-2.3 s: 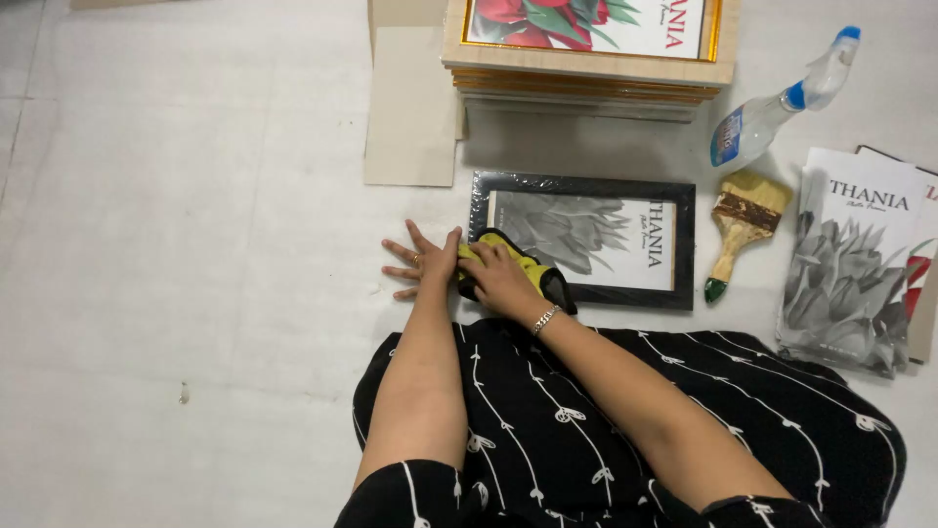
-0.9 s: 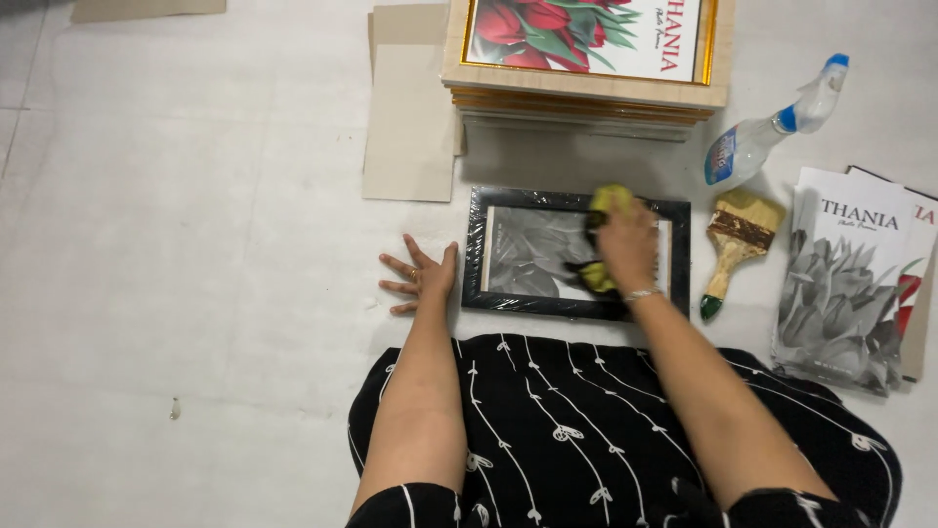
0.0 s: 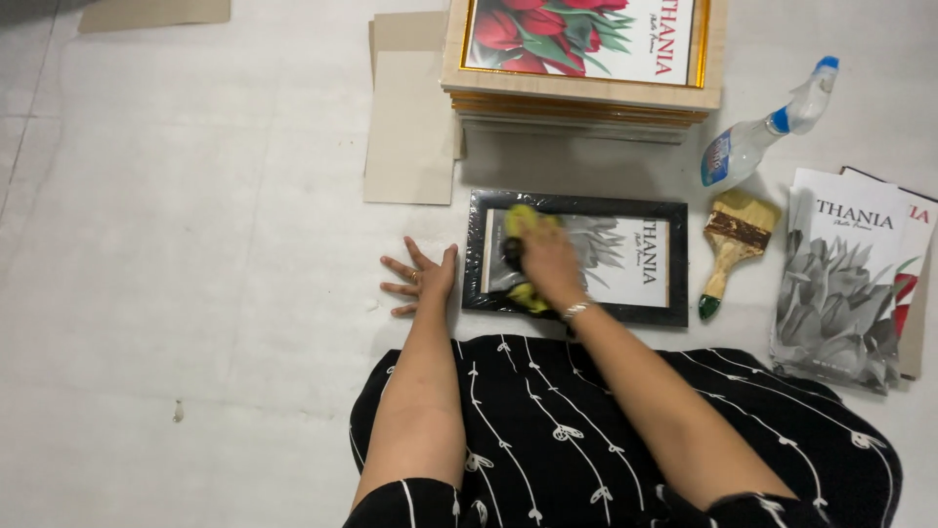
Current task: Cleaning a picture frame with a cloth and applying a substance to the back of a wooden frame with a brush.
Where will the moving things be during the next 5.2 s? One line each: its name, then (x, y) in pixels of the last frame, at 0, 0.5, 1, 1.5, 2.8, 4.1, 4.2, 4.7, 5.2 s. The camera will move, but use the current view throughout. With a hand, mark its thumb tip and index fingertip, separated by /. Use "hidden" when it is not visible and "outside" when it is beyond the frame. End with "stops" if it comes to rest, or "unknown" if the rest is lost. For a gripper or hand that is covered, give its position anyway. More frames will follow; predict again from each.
yellow and black cloth: (523, 255) (611, 267) (539, 283) (600, 292) (534, 259) (528, 222) (521, 246) (536, 229) (579, 305)
right hand: (532, 248)/(520, 223) (607, 257)/(611, 232) (538, 278)/(531, 257) (584, 303)/(565, 271) (516, 259)/(516, 229) (511, 214)/(503, 191) (498, 244)/(483, 224) (532, 221)/(521, 208) (582, 310)/(556, 293)

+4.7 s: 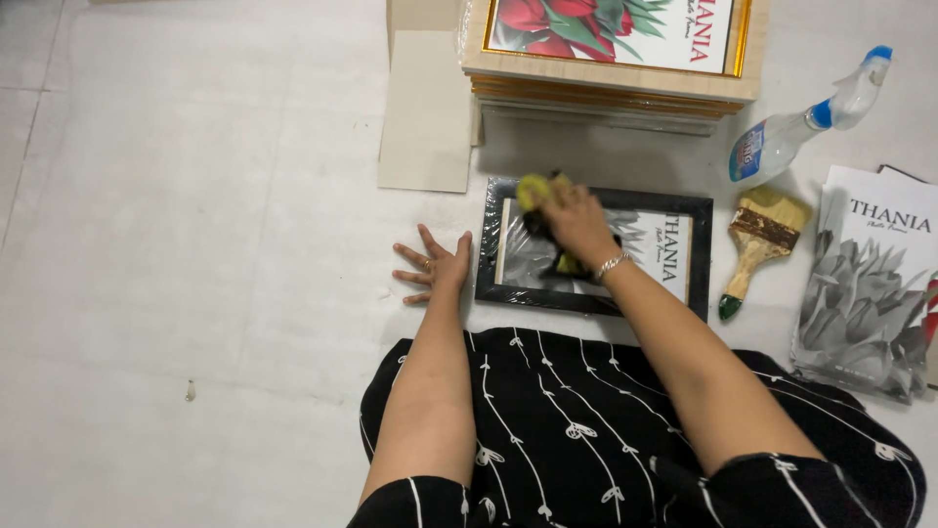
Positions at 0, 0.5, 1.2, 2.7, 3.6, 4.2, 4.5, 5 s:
yellow and black cloth: (553, 220) (594, 300) (634, 309) (653, 298) (586, 266) (520, 278) (540, 213) (510, 274)
left hand: (467, 232)/(419, 229) (468, 232)/(420, 230) (476, 233)/(417, 227) (484, 237)/(416, 226) (487, 238)/(419, 226) (488, 236)/(420, 224) (487, 235)/(420, 223) (462, 222)/(421, 227)
right hand: (549, 212)/(538, 198) (596, 305)/(571, 287) (637, 316)/(615, 295) (653, 318)/(630, 292) (583, 262)/(565, 243) (522, 287)/(500, 274) (541, 202)/(531, 174) (507, 279)/(489, 267)

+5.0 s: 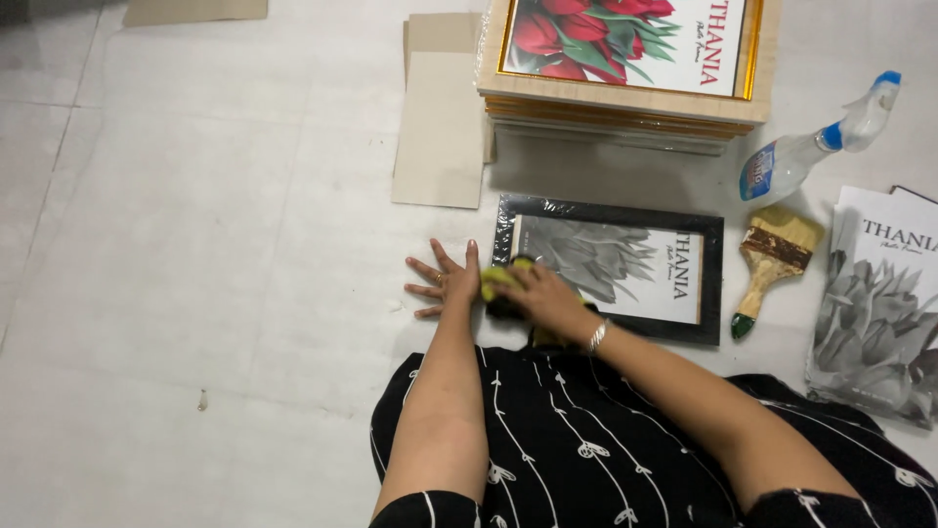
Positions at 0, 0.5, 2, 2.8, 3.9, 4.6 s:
yellow and black cloth: (519, 293) (518, 233) (684, 291) (624, 290) (675, 298) (535, 292)
left hand: (472, 241)/(431, 245) (470, 239)/(429, 243) (473, 241)/(429, 244) (471, 242)/(426, 245) (469, 243)/(425, 243) (472, 253)/(453, 248)
right hand: (515, 298)/(498, 286) (515, 226)/(502, 200) (691, 268)/(706, 242) (627, 278)/(609, 258) (676, 289)/(668, 262) (541, 273)/(544, 233)

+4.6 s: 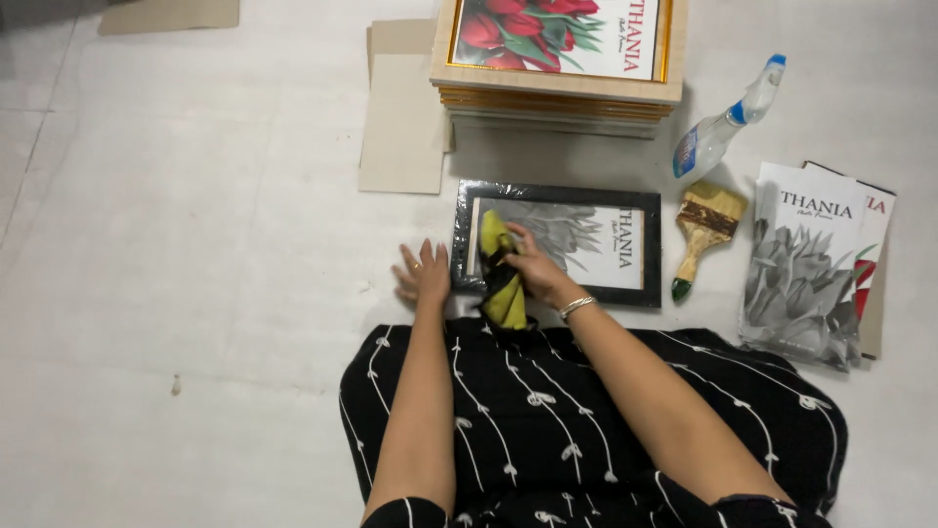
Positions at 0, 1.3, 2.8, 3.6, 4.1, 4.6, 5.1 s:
yellow and black cloth: (500, 274) (555, 251) (645, 231) (494, 280) (531, 219) (540, 214) (612, 272)
left hand: (441, 243)/(425, 241) (565, 252)/(563, 218) (642, 233)/(668, 214) (489, 291)/(510, 274) (541, 229)/(540, 200) (538, 203)/(555, 184) (608, 278)/(632, 272)
right hand: (504, 256)/(506, 220) (660, 272)/(655, 262) (666, 271)/(675, 252) (649, 271)/(668, 253) stops

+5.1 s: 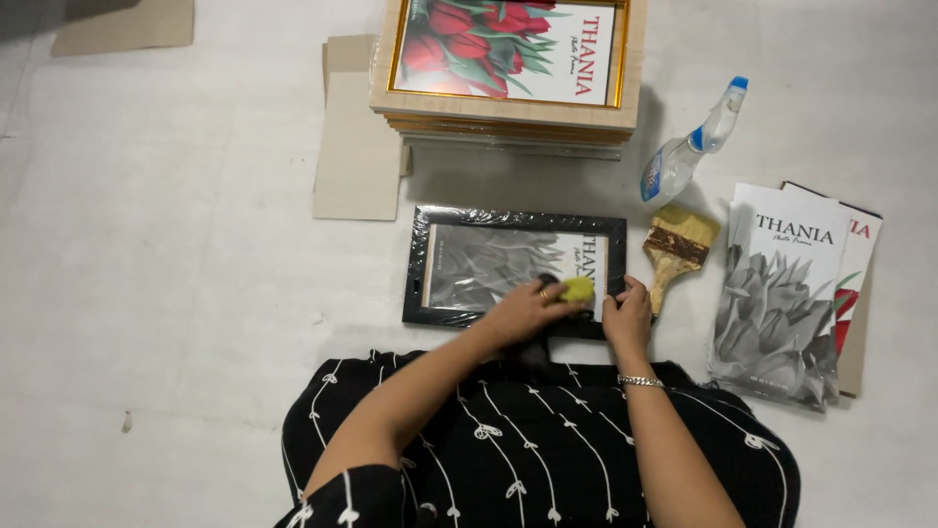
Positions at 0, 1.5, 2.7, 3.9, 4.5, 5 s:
yellow and black cloth: (561, 302) (583, 322) (508, 254) (459, 283) (446, 295) (459, 245)
left hand: (558, 309)/(581, 303) (586, 329)/(608, 331) (514, 249)/(528, 227) (451, 282)/(472, 264) (443, 300)/(460, 273) (452, 235)/(453, 210)
right hand: (608, 300)/(625, 280) (659, 287)/(654, 280) (628, 294)/(623, 288) (622, 296)/(618, 292) stops

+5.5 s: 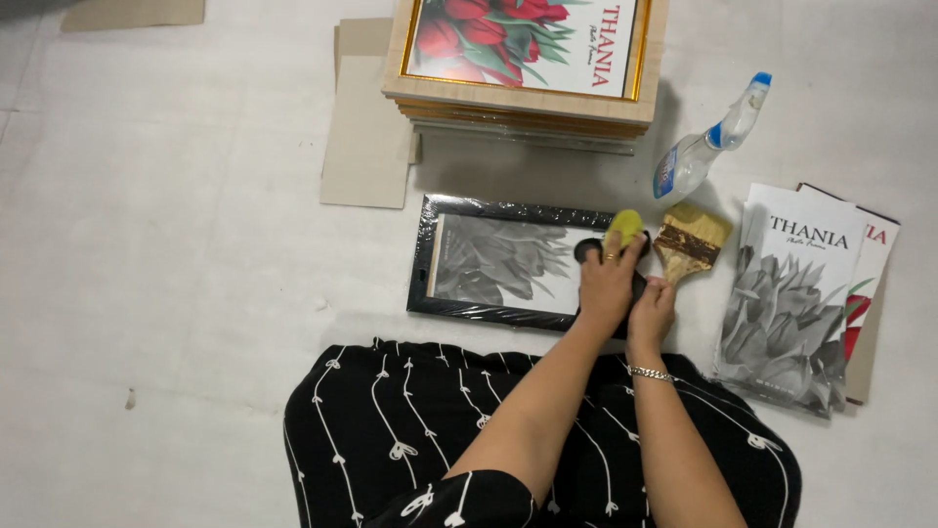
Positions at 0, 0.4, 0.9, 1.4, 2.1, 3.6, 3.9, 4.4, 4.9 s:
yellow and black cloth: (617, 255) (530, 249) (519, 262) (574, 296) (504, 268) (618, 242) (608, 296) (559, 230) (524, 251)
left hand: (643, 271)/(645, 235) (526, 248)/(541, 234) (516, 261)/(524, 237) (571, 316)/(590, 275) (501, 269)/(518, 246) (634, 259)/(644, 223) (608, 308)/(628, 294) (551, 226)/(571, 206) (501, 247)/(528, 232)

